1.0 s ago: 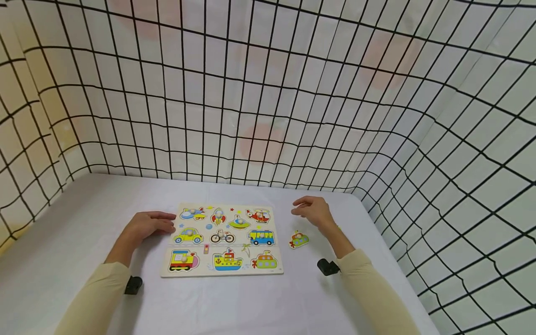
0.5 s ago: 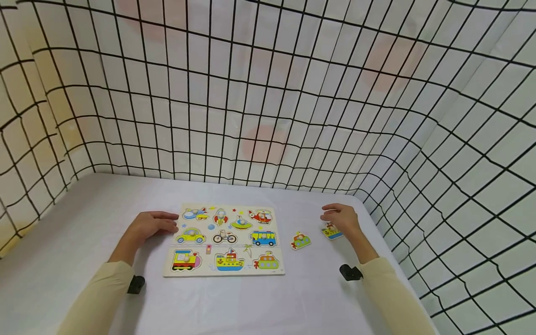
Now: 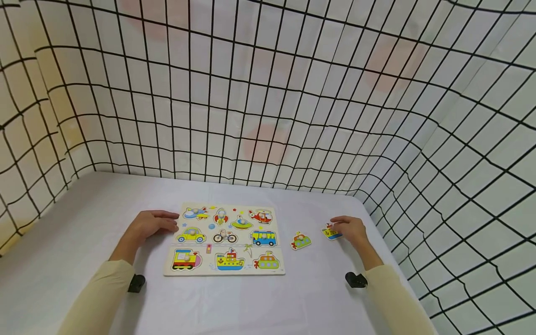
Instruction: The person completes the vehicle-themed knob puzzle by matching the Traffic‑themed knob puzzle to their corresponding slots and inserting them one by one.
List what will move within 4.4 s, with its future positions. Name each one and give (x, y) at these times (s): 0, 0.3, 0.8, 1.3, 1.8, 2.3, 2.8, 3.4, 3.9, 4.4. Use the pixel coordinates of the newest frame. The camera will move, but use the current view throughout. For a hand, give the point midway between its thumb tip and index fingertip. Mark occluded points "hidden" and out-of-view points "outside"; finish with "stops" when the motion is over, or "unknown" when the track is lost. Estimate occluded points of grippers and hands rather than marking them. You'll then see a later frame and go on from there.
yellow and blue ship puzzle piece: (332, 232) (332, 232) (331, 232) (328, 229) (308, 229) (278, 236) (251, 246) (231, 259) (228, 261) (228, 262)
right hand: (335, 224) (335, 227) (334, 229) (331, 225) (311, 225) (281, 233) (254, 243) (236, 256) (231, 258) (232, 259)

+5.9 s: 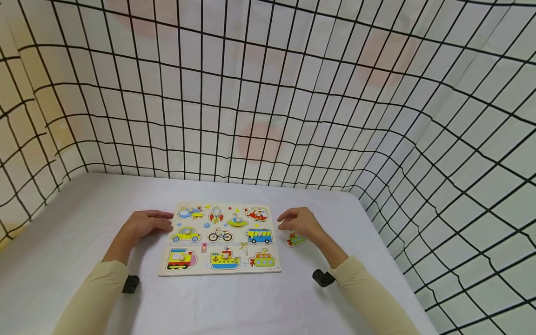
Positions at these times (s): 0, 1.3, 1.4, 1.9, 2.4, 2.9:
green submarine puzzle piece: (296, 239) (296, 239) (295, 239) (286, 241) (268, 254) (263, 258)
right hand: (282, 223) (299, 235) (299, 234) (289, 237) (274, 248) (267, 256)

